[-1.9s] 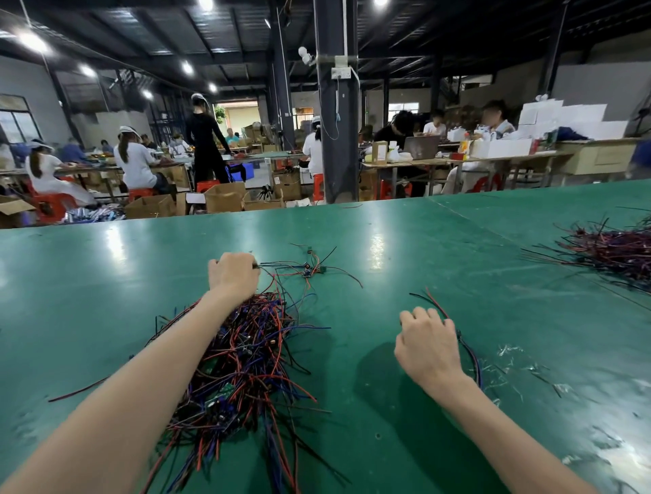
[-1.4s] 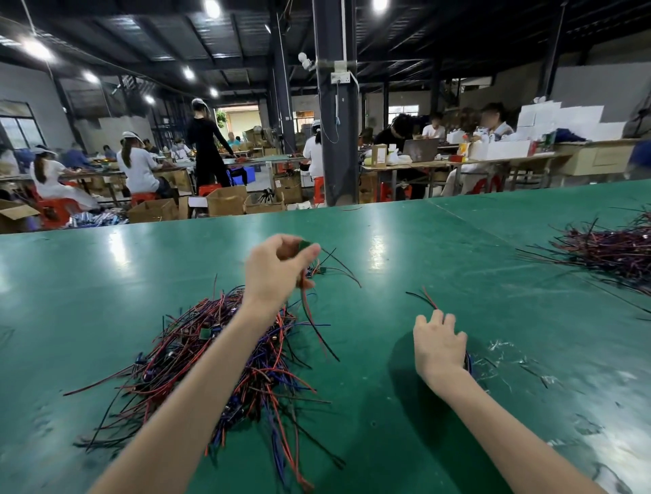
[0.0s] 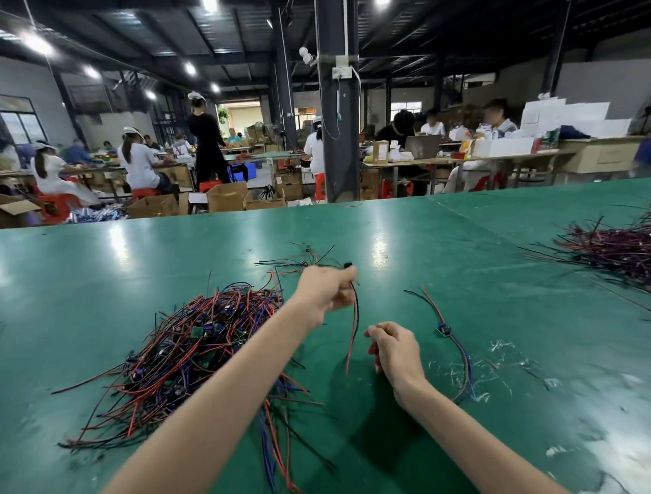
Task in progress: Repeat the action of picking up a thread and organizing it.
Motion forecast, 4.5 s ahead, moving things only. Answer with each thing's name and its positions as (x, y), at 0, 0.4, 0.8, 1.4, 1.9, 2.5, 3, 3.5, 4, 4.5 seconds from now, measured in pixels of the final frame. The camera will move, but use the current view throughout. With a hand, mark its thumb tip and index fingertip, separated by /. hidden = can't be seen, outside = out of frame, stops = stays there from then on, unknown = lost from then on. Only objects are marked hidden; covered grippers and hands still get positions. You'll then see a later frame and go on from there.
small circuit module with red and black wires: (349, 270) (293, 265) (296, 269) (296, 269) hidden hidden hidden hidden hidden hidden
small circuit module with red, blue and black wires: hidden hidden hidden (251, 275) (242, 253) (327, 289) (369, 312) (347, 346) (349, 339) (348, 349)
left hand: (357, 271)/(351, 276) (281, 258)/(286, 255) (233, 293)/(234, 299) (240, 259)/(244, 270) (222, 202)/(217, 203) (279, 252)/(281, 257) (342, 360)/(340, 362) (344, 345)/(344, 333) (338, 349)/(342, 330) (345, 340)/(341, 328)
right hand: (371, 332)/(365, 339) (364, 337)/(359, 344) (361, 340)/(356, 349) (359, 341)/(354, 350) (357, 341)/(353, 350) (342, 320)/(319, 332) (367, 302)/(365, 310) (341, 339)/(340, 333) (352, 329)/(351, 323) (347, 340)/(341, 330)

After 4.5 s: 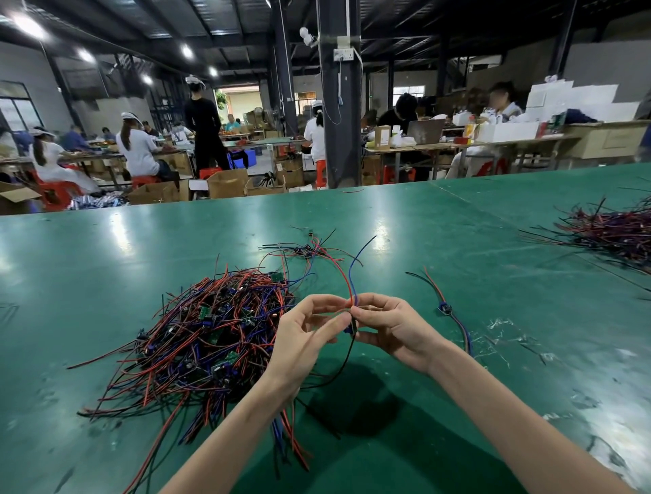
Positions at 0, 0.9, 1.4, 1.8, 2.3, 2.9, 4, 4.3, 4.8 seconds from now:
small circuit module with red, blue and black wires: (352, 324) (340, 311) (335, 306) (334, 311) (341, 325) (351, 328) (369, 310) (373, 319) (362, 333)
left hand: (349, 316)/(345, 305) (343, 319)/(336, 299) (334, 311)/(330, 296) (330, 305)/(332, 303) (345, 314)/(337, 311) (350, 330)/(350, 320) (373, 348)/(381, 335) (370, 325)/(383, 329) (365, 327)/(373, 325)
right hand: (351, 315)/(345, 307) (355, 299)/(358, 310) (340, 315)/(340, 310) (351, 303)/(349, 300) (344, 311)/(345, 313) (346, 317)/(347, 303) (370, 298)/(366, 278) (371, 304)/(356, 280) (359, 312)/(344, 294)

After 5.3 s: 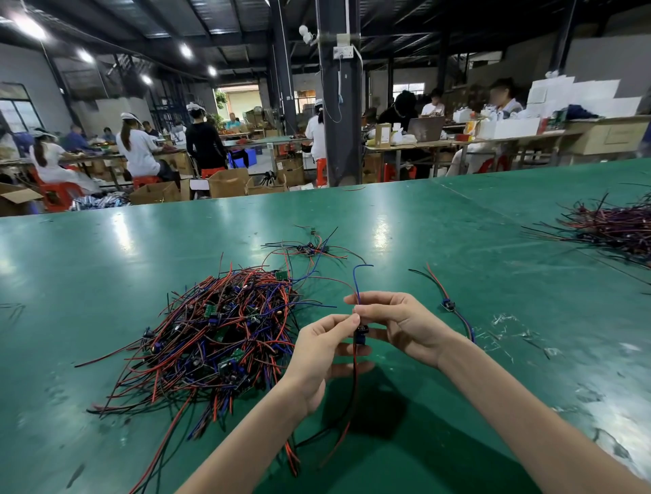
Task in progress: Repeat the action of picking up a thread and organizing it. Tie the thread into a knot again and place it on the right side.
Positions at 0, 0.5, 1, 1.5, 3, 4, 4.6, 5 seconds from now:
small circuit module with red, blue and black wires: (360, 334) (362, 338) (362, 338) (363, 344) (364, 352) (376, 362) (376, 362) (373, 358)
left hand: (361, 317)/(369, 324) (360, 325)/(364, 330) (357, 326)/(364, 330) (366, 323)/(369, 332) (370, 333)/(369, 345) (381, 345)/(383, 355) (380, 344)/(379, 356) (375, 341)/(376, 350)
right hand: (355, 314)/(344, 304) (352, 316)/(344, 299) (351, 315)/(348, 306) (352, 314)/(342, 312) (349, 306)/(351, 315) (377, 291)/(384, 295) (381, 286)/(382, 291) (359, 317)/(354, 330)

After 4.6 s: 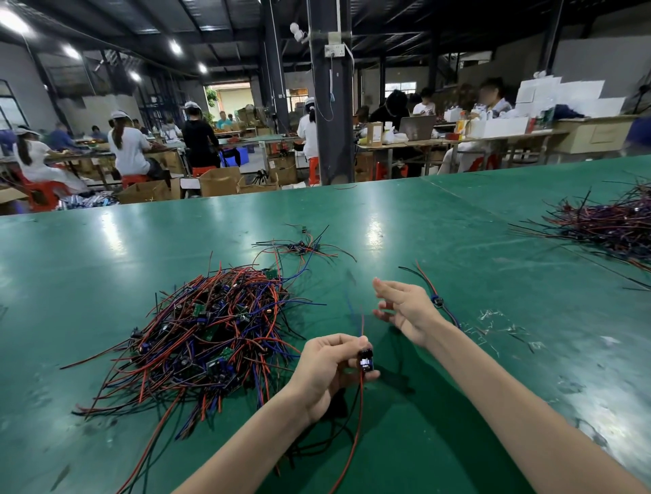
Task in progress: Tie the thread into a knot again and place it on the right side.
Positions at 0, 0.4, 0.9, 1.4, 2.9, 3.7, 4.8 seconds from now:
right hand: (370, 283)/(372, 288) (348, 315)/(344, 327) (345, 309)/(354, 309) (361, 294)/(369, 296) (377, 287)/(384, 294) (372, 279)/(380, 287) (369, 272)/(358, 291)

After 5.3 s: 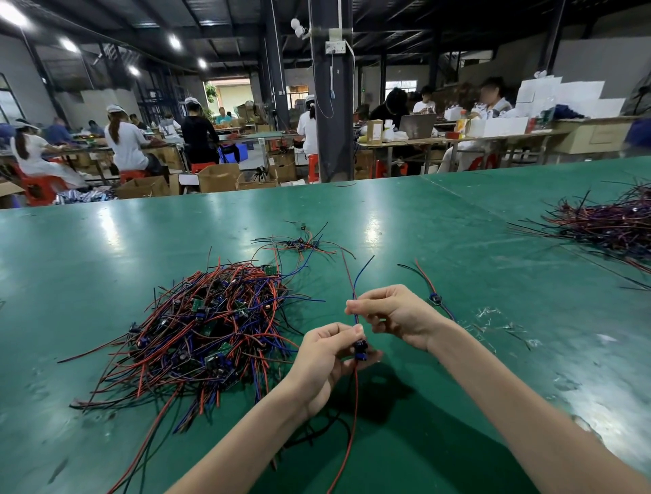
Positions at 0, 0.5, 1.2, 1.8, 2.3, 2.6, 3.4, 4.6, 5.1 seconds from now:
small circuit module with red, blue and black wires: (360, 349) (368, 357) (367, 364) (370, 368) (375, 372) (374, 371) (373, 371) (294, 293) (307, 304)
left hand: (363, 328)/(360, 343) (372, 337)/(367, 351) (372, 346)/(363, 354) (377, 349)/(366, 359) (382, 353)/(374, 363) (383, 353)/(375, 362) (382, 352)/(375, 362) (289, 277)/(292, 281) (304, 287)/(306, 292)
right hand: (345, 310)/(347, 315) (366, 285)/(370, 291) (374, 266)/(376, 274) (375, 274)/(377, 281) (376, 280)/(381, 285) (373, 283)/(378, 287) (373, 282)/(379, 284) (294, 373)/(283, 353) (346, 346)/(312, 338)

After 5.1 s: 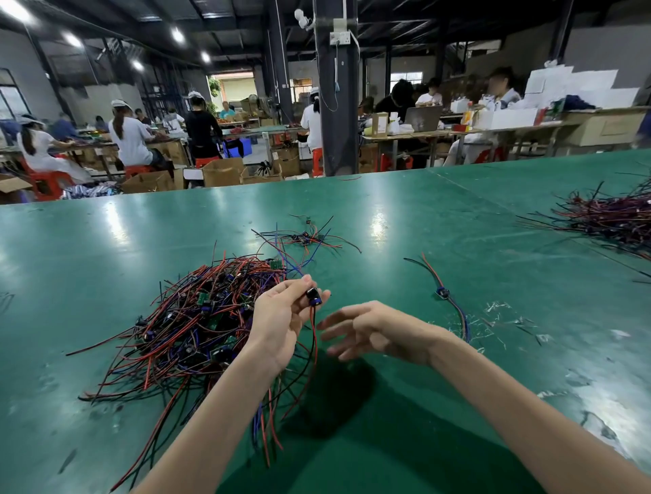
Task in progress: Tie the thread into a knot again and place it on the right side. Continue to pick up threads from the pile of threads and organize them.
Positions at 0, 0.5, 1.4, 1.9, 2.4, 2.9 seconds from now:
small circuit module with red, blue and black wires: (313, 296) (322, 307) (325, 311) (337, 294) (309, 227) (311, 229)
left hand: (310, 279)/(312, 285) (322, 285)/(326, 297) (319, 290)/(319, 300) (313, 290)/(328, 297) (358, 329)/(349, 309) (360, 332)/(354, 317)
right hand: (352, 339)/(318, 330) (318, 330)/(317, 328) (326, 333)/(323, 339) (343, 303)/(339, 305) (313, 202)/(328, 208) (276, 270)/(269, 267)

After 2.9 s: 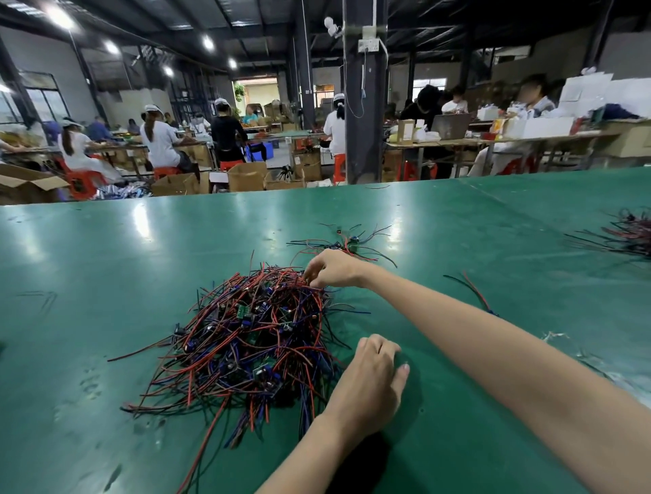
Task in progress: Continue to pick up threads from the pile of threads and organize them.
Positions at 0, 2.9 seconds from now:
left hand: (408, 357)/(399, 340) (395, 355)/(392, 340)
right hand: (314, 284)/(307, 280) (337, 197)/(333, 208)

